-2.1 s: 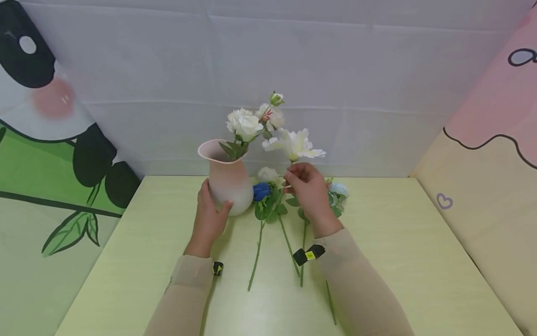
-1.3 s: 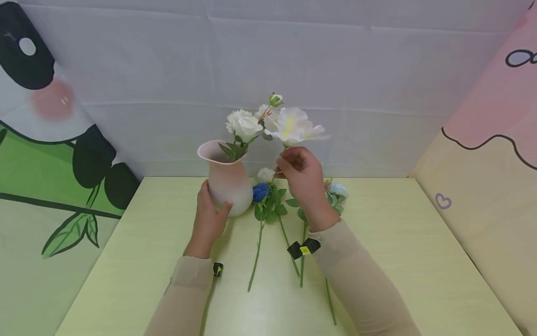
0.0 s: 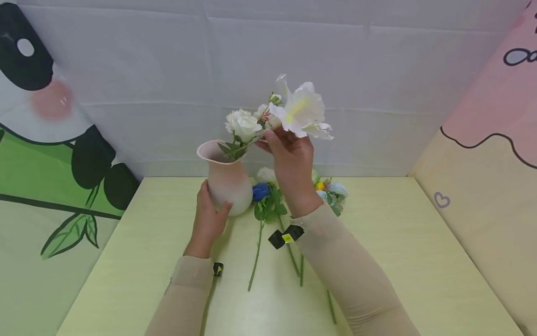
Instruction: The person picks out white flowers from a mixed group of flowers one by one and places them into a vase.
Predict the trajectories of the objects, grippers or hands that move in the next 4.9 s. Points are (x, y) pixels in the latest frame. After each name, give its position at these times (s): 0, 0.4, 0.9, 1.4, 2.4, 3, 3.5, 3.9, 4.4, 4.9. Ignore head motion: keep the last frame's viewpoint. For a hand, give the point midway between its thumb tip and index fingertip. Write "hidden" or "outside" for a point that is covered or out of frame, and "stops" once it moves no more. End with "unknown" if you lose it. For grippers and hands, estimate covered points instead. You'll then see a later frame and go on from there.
white iris flower with yellow center: (297, 114) (277, 112) (246, 110) (220, 104) (195, 106) (191, 128) (190, 128) (193, 126) stops
right hand: (260, 129) (248, 137) (232, 135) (216, 131) (199, 135) (203, 141) (199, 140) (196, 146) (217, 148) (254, 161)

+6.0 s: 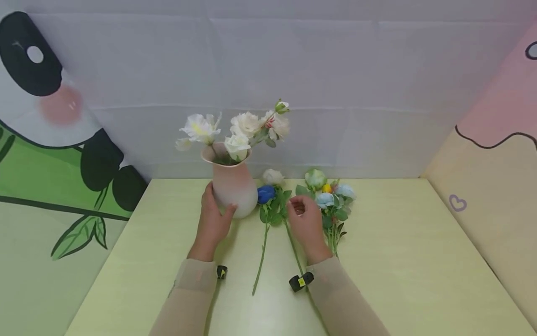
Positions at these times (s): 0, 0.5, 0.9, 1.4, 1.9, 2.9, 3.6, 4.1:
white rose with leafy stem: (273, 179) (273, 179) (273, 179) (273, 179) (273, 178) (269, 178) (278, 164) (291, 152)
right hand: (281, 202) (280, 209) (279, 215) (281, 220) (280, 222) (281, 221) (281, 211) (280, 206)

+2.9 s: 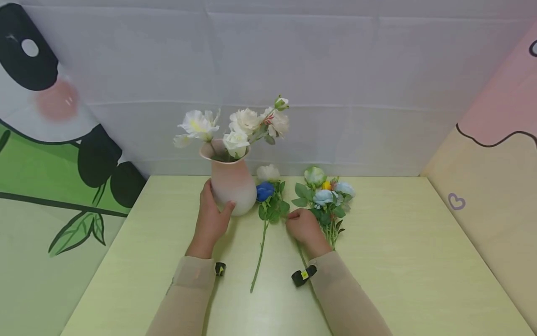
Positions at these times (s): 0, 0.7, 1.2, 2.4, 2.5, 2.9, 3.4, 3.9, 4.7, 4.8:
white rose with leafy stem: (268, 175) (277, 161) (291, 150) (307, 139) (314, 138) (322, 132) (338, 115) (366, 106) (383, 118) (383, 119)
right hand: (280, 219) (280, 208) (279, 204) (286, 197) (288, 196) (288, 190) (284, 174) (282, 154) (284, 139) (285, 138)

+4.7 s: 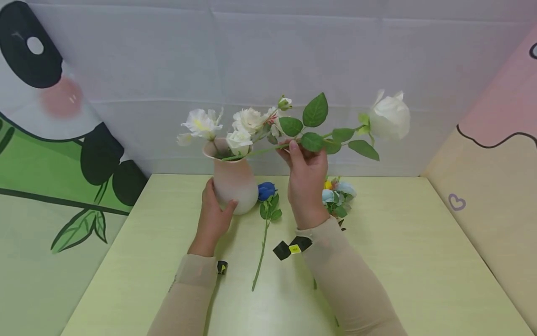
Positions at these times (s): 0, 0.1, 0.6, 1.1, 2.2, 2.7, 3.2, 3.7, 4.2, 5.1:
white rose with leafy stem: (386, 119) (386, 120) (378, 122) (356, 124) (291, 119) (239, 95) (193, 95) (193, 118) (198, 113) (204, 128)
right hand: (287, 138) (288, 138) (283, 140) (267, 142) (239, 150) (229, 155) (215, 158) (208, 153) (208, 155) (229, 161)

